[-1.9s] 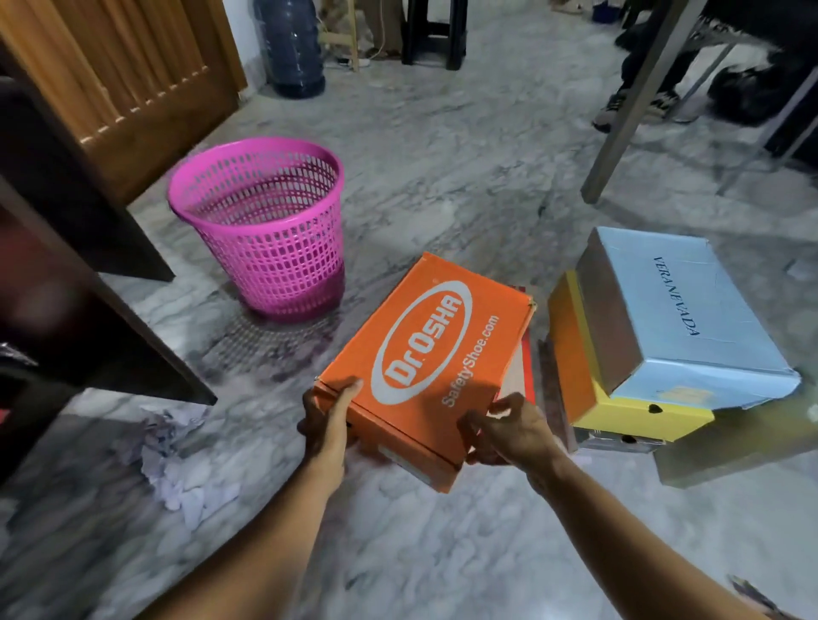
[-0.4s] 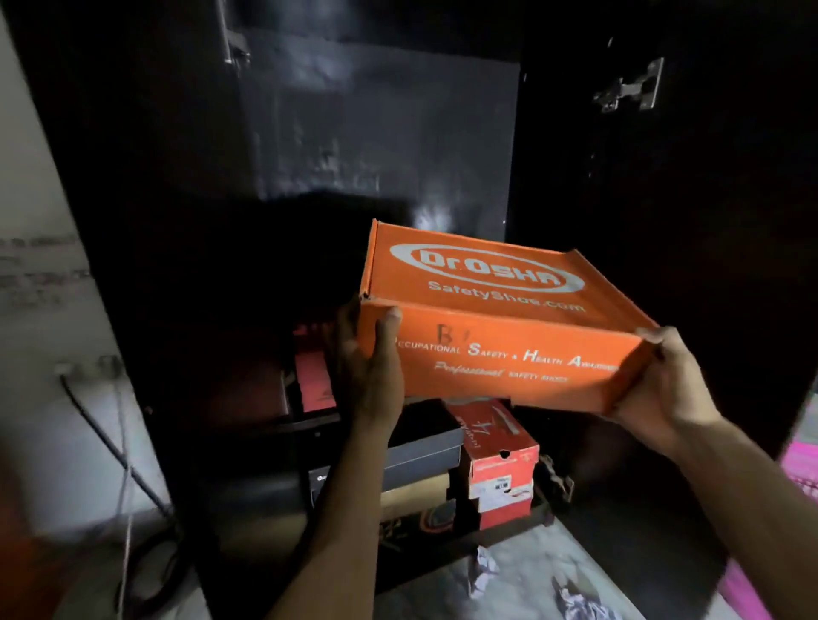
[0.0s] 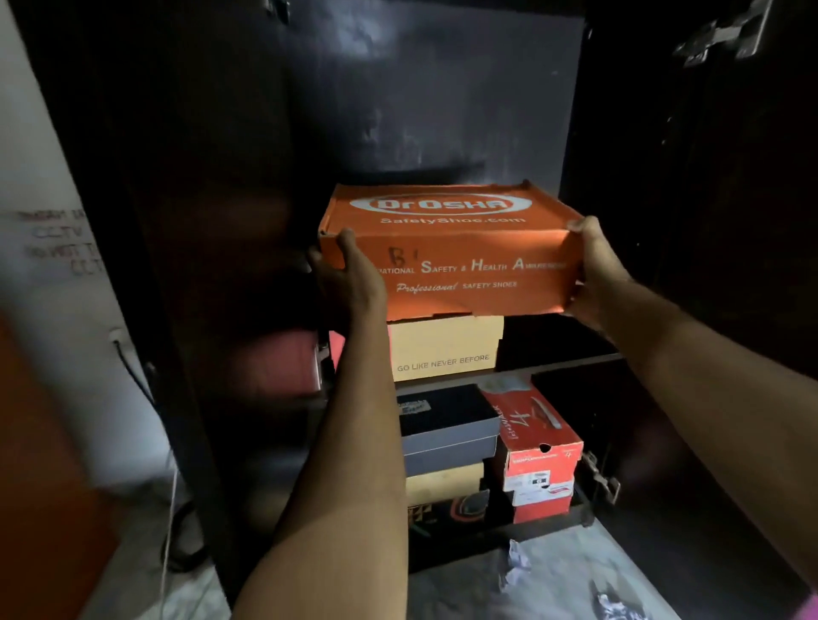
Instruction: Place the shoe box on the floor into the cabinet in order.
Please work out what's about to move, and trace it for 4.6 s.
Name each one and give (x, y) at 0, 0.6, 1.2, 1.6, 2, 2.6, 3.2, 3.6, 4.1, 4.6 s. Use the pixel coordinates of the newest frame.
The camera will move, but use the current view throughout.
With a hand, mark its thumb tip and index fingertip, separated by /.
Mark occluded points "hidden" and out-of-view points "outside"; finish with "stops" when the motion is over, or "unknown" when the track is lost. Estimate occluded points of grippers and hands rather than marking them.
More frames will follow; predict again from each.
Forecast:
orange Dr.Osha shoe box: (454, 249) (417, 270) (407, 270) (384, 278) stops
red Nike shoe box: hidden hidden hidden hidden hidden outside outside outside outside (657, 295)
right hand: (568, 224)/(550, 244) (512, 251)/(500, 264) (504, 280)/(509, 270) (628, 380)/(620, 358) outside outside outside outside outside outside/(768, 364)

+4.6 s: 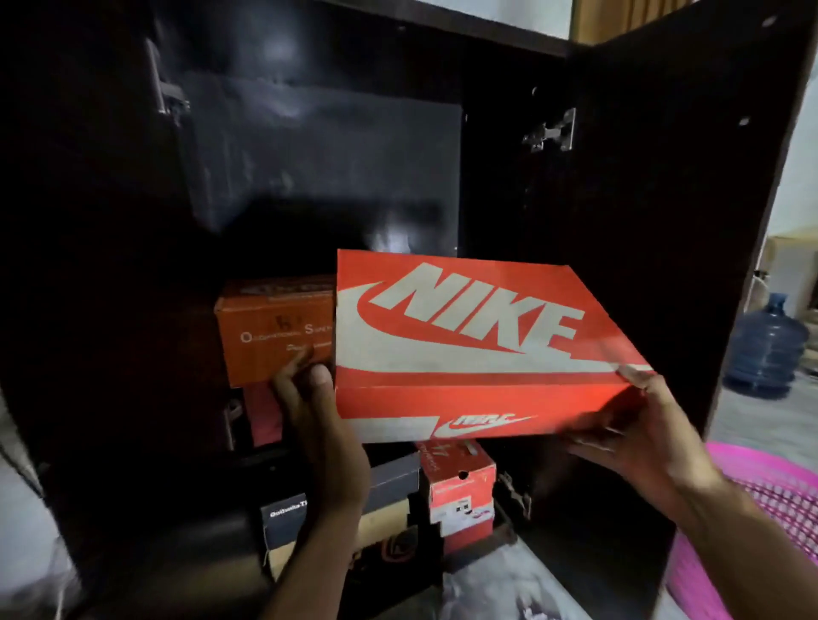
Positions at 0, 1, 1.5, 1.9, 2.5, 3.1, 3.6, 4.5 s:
red Nike shoe box: (476, 345) (303, 267) (289, 267) (410, 310) stops
left hand: (313, 372)/(324, 355) (324, 302)/(274, 267) (329, 309)/(294, 284) (499, 387)/(484, 355) outside unknown
right hand: (618, 372)/(591, 380) (407, 266)/(412, 269) (388, 278)/(382, 293) (526, 356)/(523, 344) outside unknown

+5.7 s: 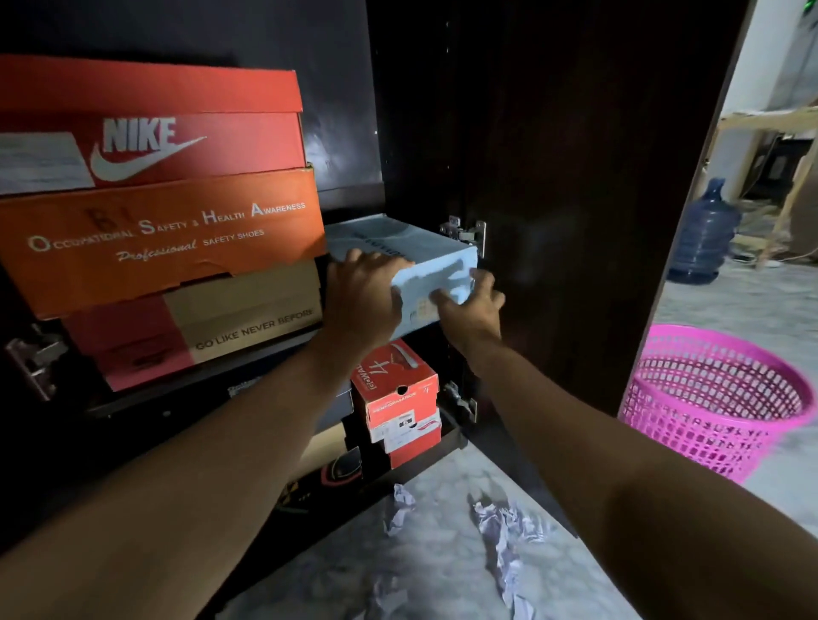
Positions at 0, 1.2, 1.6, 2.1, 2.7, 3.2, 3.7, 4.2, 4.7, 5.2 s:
yellow Lace Lynelle shoe box: outside outside outside outside outside outside (575, 512) (464, 268) (407, 211) (383, 202)
left hand: (395, 290)/(400, 267) (680, 476)/(660, 437) outside outside outside outside (498, 392)/(493, 392) (383, 207)/(359, 208) (386, 220)/(394, 188) (359, 254)/(344, 227)
right hand: (433, 292)/(465, 275) (746, 487)/(732, 453) outside outside outside outside (726, 510)/(669, 458) (557, 306)/(550, 304) (435, 206)/(463, 217) (375, 262)/(376, 229)

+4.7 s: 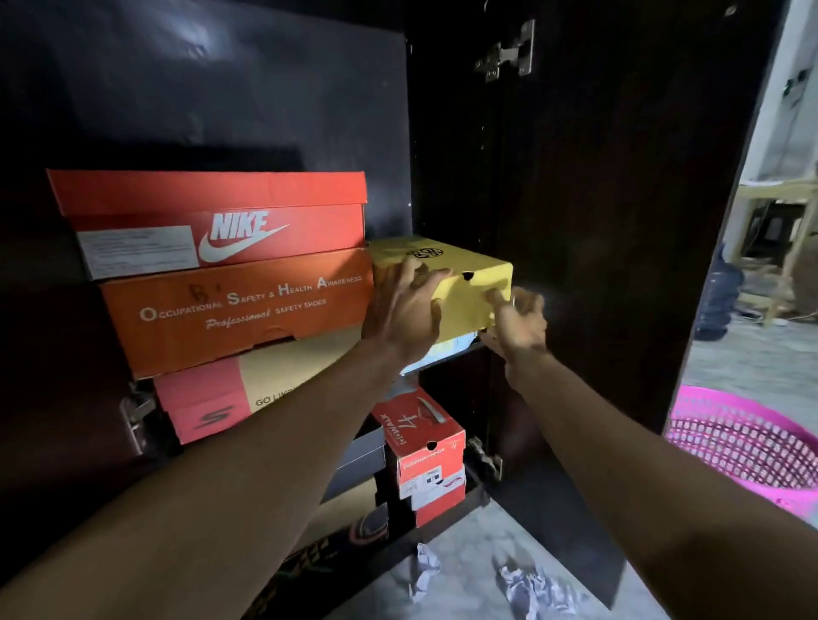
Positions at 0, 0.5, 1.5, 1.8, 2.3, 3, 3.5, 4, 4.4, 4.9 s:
yellow Lace Lynelle shoe box: (447, 281) (421, 271) hidden hidden hidden hidden (414, 283) stops
black Skechers GoWalk shoe box: outside outside outside outside outside outside outside (527, 363) (460, 230) (436, 223)
left hand: (439, 296)/(445, 268) (406, 321)/(392, 295) outside outside outside outside outside/(661, 593) (504, 453)/(480, 402) (482, 248)/(442, 254) (411, 238)/(430, 192)
right hand: (483, 286)/(502, 292) (421, 328)/(420, 296) outside outside outside outside (789, 584)/(771, 549) (565, 354)/(556, 339) (510, 257)/(503, 267) (454, 219)/(454, 232)

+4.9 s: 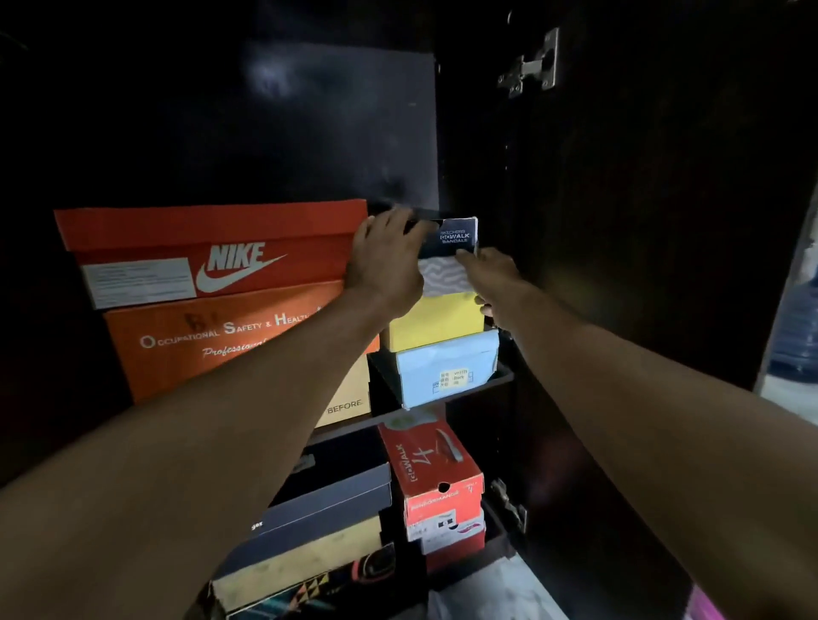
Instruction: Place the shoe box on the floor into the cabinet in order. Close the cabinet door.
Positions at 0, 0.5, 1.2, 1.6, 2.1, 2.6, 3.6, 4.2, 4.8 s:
black Skechers GoWalk shoe box: (437, 253) (432, 243) (447, 233) (447, 233) (447, 233) hidden hidden hidden hidden
dark cabinet door: (665, 268) (665, 268) (665, 268) (640, 246) (558, 255) (486, 233) (464, 241) (460, 258) (455, 263)
dark cabinet door: hidden hidden hidden hidden outside outside (184, 264) (225, 275) (232, 290)
left hand: (410, 269)/(432, 220) (423, 282)/(427, 214) (440, 291)/(429, 214) (452, 284)/(435, 208) (458, 228)/(439, 182) unknown
right hand: (461, 248)/(464, 261) (456, 275)/(457, 255) (701, 35)/(689, 21) outside outside outside outside (376, 4)/(365, 17) (366, 21)/(361, 34)

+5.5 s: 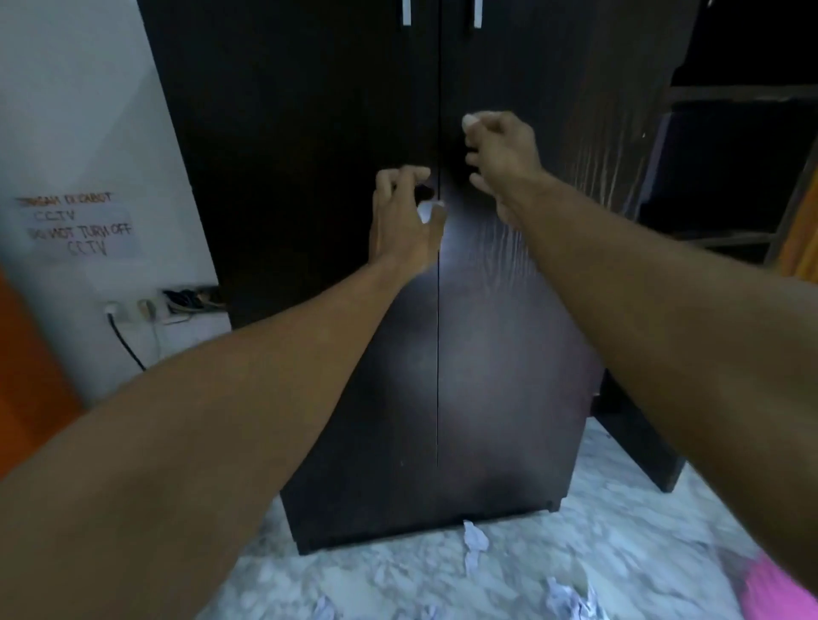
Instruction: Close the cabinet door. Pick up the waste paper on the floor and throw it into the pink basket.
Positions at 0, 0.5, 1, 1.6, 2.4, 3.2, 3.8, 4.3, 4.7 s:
small crumpled white paper: (474, 545) (474, 545) (474, 545) (474, 545) (474, 545) (448, 540) outside outside outside
crumpled white paper wad: (573, 601) (573, 601) (573, 601) (529, 616) (501, 595) (444, 585) outside outside outside
crumpled white paper ball: hidden (436, 614) (436, 614) (436, 614) (436, 614) (436, 614) outside outside outside
left hand: (441, 211)/(428, 177) (430, 496)/(429, 467) outside/(426, 609) outside outside outside/(316, 613) outside outside outside
right hand: (465, 119)/(464, 123) (449, 456)/(450, 455) (514, 600)/(533, 573) outside/(534, 614) (506, 601)/(518, 581) (447, 558)/(457, 542) outside outside outside

